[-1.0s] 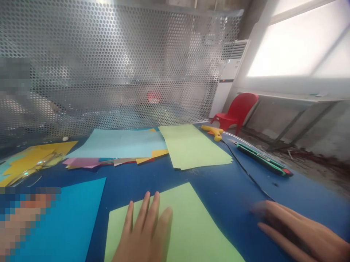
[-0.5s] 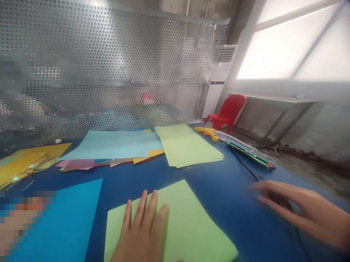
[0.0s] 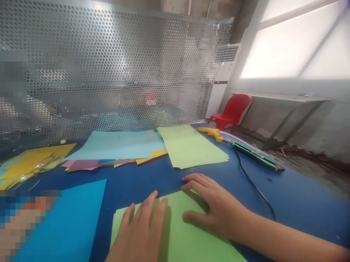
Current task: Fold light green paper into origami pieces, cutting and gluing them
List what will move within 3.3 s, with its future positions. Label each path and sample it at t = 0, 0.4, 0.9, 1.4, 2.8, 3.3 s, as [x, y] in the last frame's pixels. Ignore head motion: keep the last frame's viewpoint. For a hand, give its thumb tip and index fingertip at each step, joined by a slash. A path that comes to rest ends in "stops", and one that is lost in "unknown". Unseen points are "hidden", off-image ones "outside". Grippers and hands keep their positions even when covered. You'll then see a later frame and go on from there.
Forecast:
light green paper sheet: [178, 233] [187, 228] [193, 219] [193, 220] [208, 218] [216, 218]
right hand: [179, 216]/[179, 191] [189, 196]/[192, 193] [198, 177]/[195, 182] [199, 184]/[195, 186] [201, 181]/[205, 184] [202, 176]/[206, 182]

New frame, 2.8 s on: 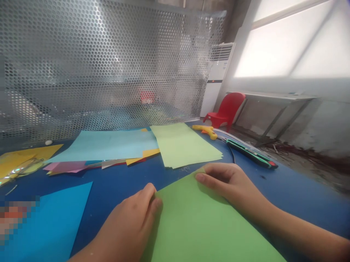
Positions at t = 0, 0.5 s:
light green paper sheet: [197, 224] [205, 223]

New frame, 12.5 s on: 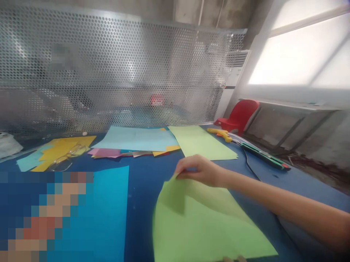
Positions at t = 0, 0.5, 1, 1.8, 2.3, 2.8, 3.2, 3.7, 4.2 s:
light green paper sheet: [205, 222] [203, 208] [202, 195] [197, 200] [195, 198] [194, 198] [194, 198] stops

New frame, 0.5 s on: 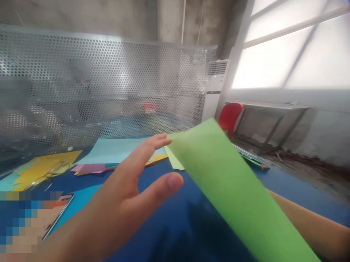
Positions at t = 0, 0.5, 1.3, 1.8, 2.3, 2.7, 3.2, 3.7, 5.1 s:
light green paper sheet: [175, 220] [174, 207] [177, 210] [175, 209] [175, 209] [175, 209] [173, 209] [172, 208] [147, 206]
left hand: [173, 170]/[169, 140] [146, 154]/[143, 156] [154, 194]/[161, 180] [152, 197]/[164, 182] [153, 200]/[164, 184] [166, 218]/[168, 186] [174, 240]/[167, 186] [163, 240]/[168, 188] [161, 196]/[163, 181]

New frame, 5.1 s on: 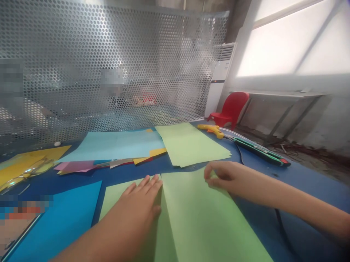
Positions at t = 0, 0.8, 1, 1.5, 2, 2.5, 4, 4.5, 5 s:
light green paper sheet: [137, 218] [137, 220] [137, 221] [139, 220] [141, 219] [142, 218] [147, 220] [149, 224] [148, 220]
light green paper half-sheet: [207, 217] [208, 219] [209, 220] [212, 215] [216, 215] [216, 212] [225, 212] [229, 209] [215, 190]
left hand: [156, 205]/[160, 182] [159, 209]/[164, 184] [160, 213]/[165, 187] outside/[167, 186] outside/[169, 187] [190, 257]/[171, 185] outside/[184, 215] outside/[191, 218] outside/[182, 202]
right hand: [206, 181]/[208, 183] [209, 189]/[211, 190] [209, 188]/[212, 189] [208, 180]/[210, 182] [210, 182]/[212, 181] [207, 179]/[209, 178] [238, 201]/[222, 187] [234, 200]/[212, 181] [221, 186]/[210, 175]

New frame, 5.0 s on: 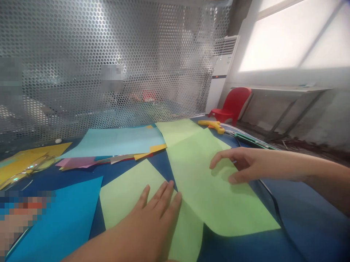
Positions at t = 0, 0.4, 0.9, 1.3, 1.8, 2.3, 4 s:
light green paper half-sheet: [216, 183] [213, 181] [207, 180] [207, 179] [209, 179] [209, 178] [212, 176]
left hand: outside/[183, 196] outside/[195, 206] outside/[200, 211] outside/[202, 217] outside/[211, 221] outside/[217, 232] outside/[219, 229]
right hand: [222, 179]/[211, 169] [221, 176]/[214, 170] [224, 178]/[213, 170] [227, 179]/[215, 169] [227, 178]/[215, 168] [227, 178]/[215, 168] [228, 172]/[218, 163]

